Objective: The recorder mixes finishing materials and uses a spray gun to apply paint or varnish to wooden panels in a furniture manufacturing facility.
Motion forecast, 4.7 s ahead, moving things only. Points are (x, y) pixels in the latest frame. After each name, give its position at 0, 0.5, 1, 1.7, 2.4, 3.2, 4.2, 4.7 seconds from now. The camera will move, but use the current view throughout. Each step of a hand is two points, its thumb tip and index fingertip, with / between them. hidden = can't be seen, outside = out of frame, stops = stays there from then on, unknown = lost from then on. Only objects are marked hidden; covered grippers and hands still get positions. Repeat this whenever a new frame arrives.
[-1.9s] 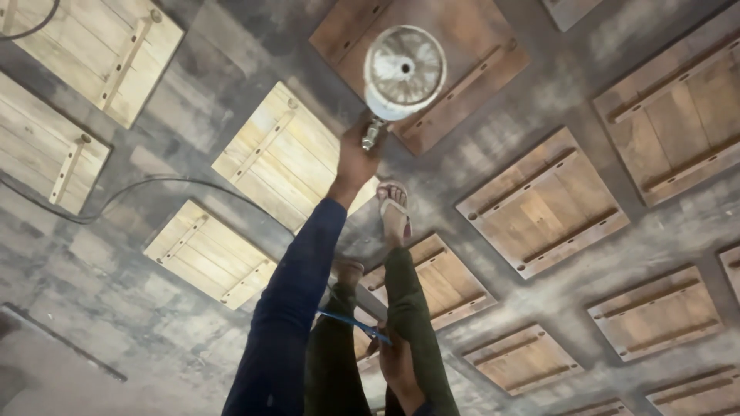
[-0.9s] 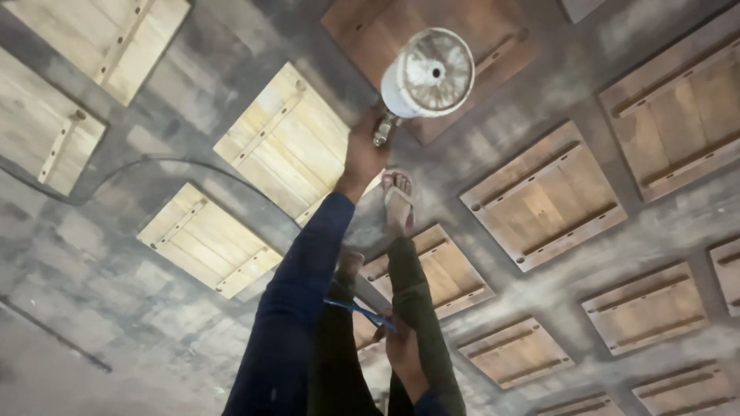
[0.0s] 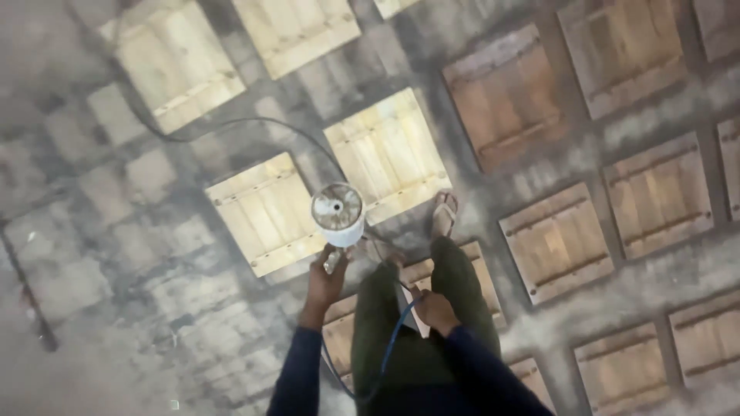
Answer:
spray gun with white cup: (339, 226) (167, 377) outside (168, 235) (262, 217) (246, 186) (252, 192) (284, 203)
blue air hose: (394, 335) (304, 356) (245, 341) (183, 405) (221, 408) (230, 365) (238, 339) (247, 354)
left hand: (348, 252)/(344, 242) (212, 373)/(213, 366) outside (184, 263)/(184, 250) (266, 239)/(267, 233) (262, 209)/(257, 203) (264, 214)/(260, 209) (286, 230)/(284, 220)
right hand: (413, 290)/(417, 293) (227, 302)/(219, 280) (226, 279)/(223, 277) (213, 344)/(206, 350) (264, 360)/(249, 368) (249, 360)/(245, 367) (266, 315)/(276, 315) (275, 324)/(283, 329)

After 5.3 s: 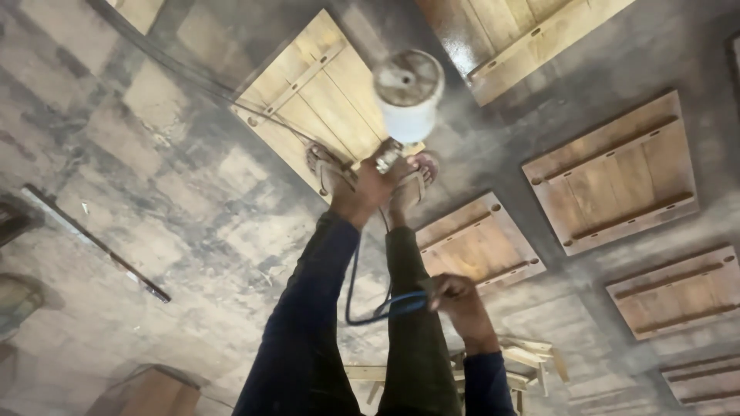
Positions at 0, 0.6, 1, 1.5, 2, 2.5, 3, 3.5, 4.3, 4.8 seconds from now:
spray gun with white cup: (406, 113) (346, 38) (444, 95) (406, 17) (448, 43) (433, 36) outside (507, 42) (545, 44) outside
blue air hose: (370, 319) (379, 286) (390, 305) (377, 284) (376, 284) (363, 262) (390, 258) (407, 267) (427, 267) (430, 255)
left hand: (405, 157)/(393, 139) (371, 81)/(357, 67) (436, 147)/(426, 121) (400, 71)/(390, 45) (437, 95)/(434, 81) (430, 81)/(427, 67) (424, 26)/(415, 15) (494, 89)/(486, 66) (525, 88)/(516, 63) outside
right hand: (422, 313)/(433, 310) (432, 283)/(443, 291) (450, 284)/(460, 293) (440, 281)/(450, 287) (430, 274)/(437, 282) (405, 260)/(414, 268) (444, 258)/(449, 265) (453, 262)/(462, 269) (473, 261)/(487, 270) (482, 261)/(497, 270)

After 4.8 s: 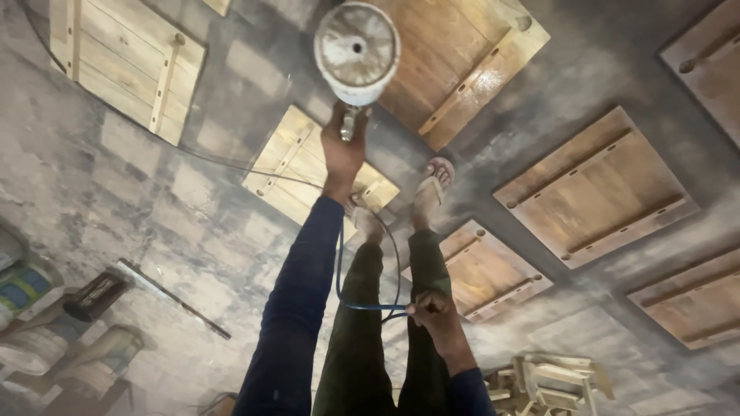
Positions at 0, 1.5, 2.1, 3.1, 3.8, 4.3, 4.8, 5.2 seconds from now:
spray gun with white cup: (356, 76) (396, 41) (471, 87) (441, 285) (577, 218) (535, 224) (522, 205) (560, 184)
blue air hose: (364, 307) (388, 300) (394, 305) outside (507, 383) (522, 386) (515, 380) (519, 361)
left hand: (366, 113)/(359, 100) (410, 87)/(399, 71) (462, 129)/(451, 109) (413, 310)/(418, 285) (541, 243)/(546, 225) (521, 252)/(512, 239) (509, 241)/(502, 222) (527, 219)/(530, 201)
right hand: (408, 308)/(422, 314) (431, 305)/(445, 314) (431, 308)/(446, 318) outside (516, 392)/(530, 393) (528, 389)/(544, 389) (521, 385)/(539, 385) (520, 370)/(536, 376)

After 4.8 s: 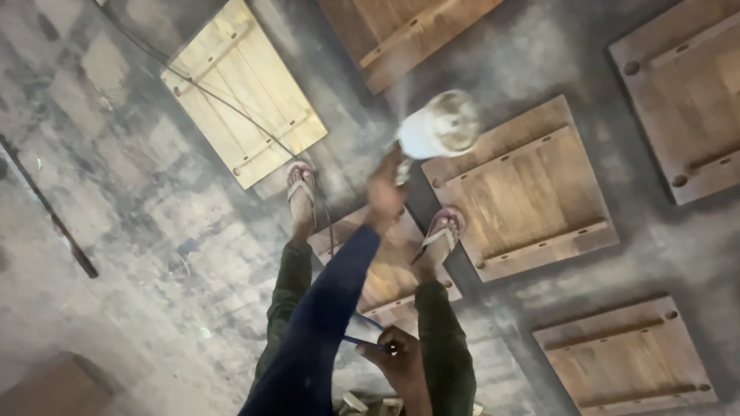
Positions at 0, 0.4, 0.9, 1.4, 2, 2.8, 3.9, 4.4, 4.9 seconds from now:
spray gun with white cup: (427, 135) (470, 114) (365, 147) (342, 2) (280, 10) outside hidden outside outside
blue air hose: (356, 341) (373, 327) (326, 333) (312, 287) (260, 259) outside hidden outside outside
left hand: (404, 181)/(399, 147) (429, 156)/(433, 126) (347, 189)/(332, 151) (327, 63)/(314, 27) (262, 69)/(243, 12) outside unknown
right hand: (361, 348)/(382, 354) (369, 338)/(386, 350) (340, 344)/(358, 350) (319, 305)/(331, 312) (284, 279)/(290, 283) outside unknown

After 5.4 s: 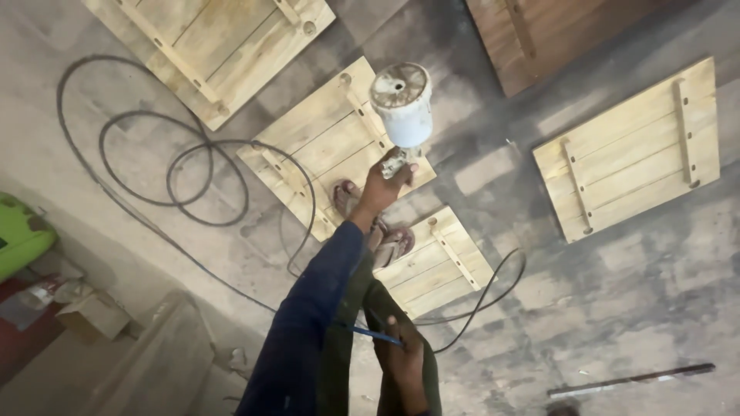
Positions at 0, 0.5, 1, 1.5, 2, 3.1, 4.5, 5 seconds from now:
spray gun with white cup: (405, 120) (353, 15) (447, 88) outside outside outside outside outside
blue air hose: (365, 332) (370, 313) (378, 319) (415, 274) (491, 245) outside outside outside
left hand: (413, 167)/(404, 148) (388, 63)/(381, 57) (446, 140)/(436, 119) outside (613, 18)/(600, 5) outside outside outside
right hand: (392, 320)/(384, 342) (390, 319)/(381, 338) (404, 315)/(394, 340) (449, 288)/(442, 302) (519, 258)/(510, 275) outside outside outside

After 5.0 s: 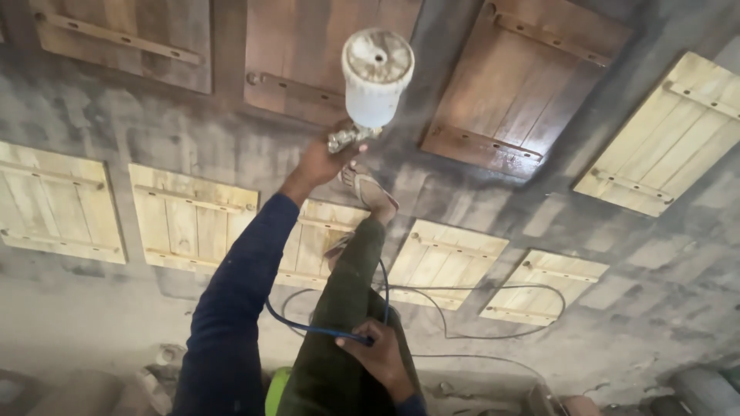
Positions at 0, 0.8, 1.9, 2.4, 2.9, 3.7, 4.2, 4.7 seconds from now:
spray gun with white cup: (371, 98) outside (478, 105) (527, 119) (527, 135) (496, 128) (459, 260) outside
blue air hose: (310, 328) (336, 295) (336, 321) (358, 321) (351, 325) (353, 340) (371, 372) (386, 398)
left hand: (363, 151)/(357, 123) (400, 53)/(392, 22) (448, 148)/(452, 121) (492, 156)/(494, 136) (488, 173)/(492, 143) (467, 181)/(473, 153) (421, 310)/(427, 280) outside
right hand: (341, 343)/(356, 341) (360, 328)/(372, 333) (373, 336)/(384, 337) (383, 337)/(395, 341) (382, 334)/(396, 338) (383, 340)/(399, 343) unknown

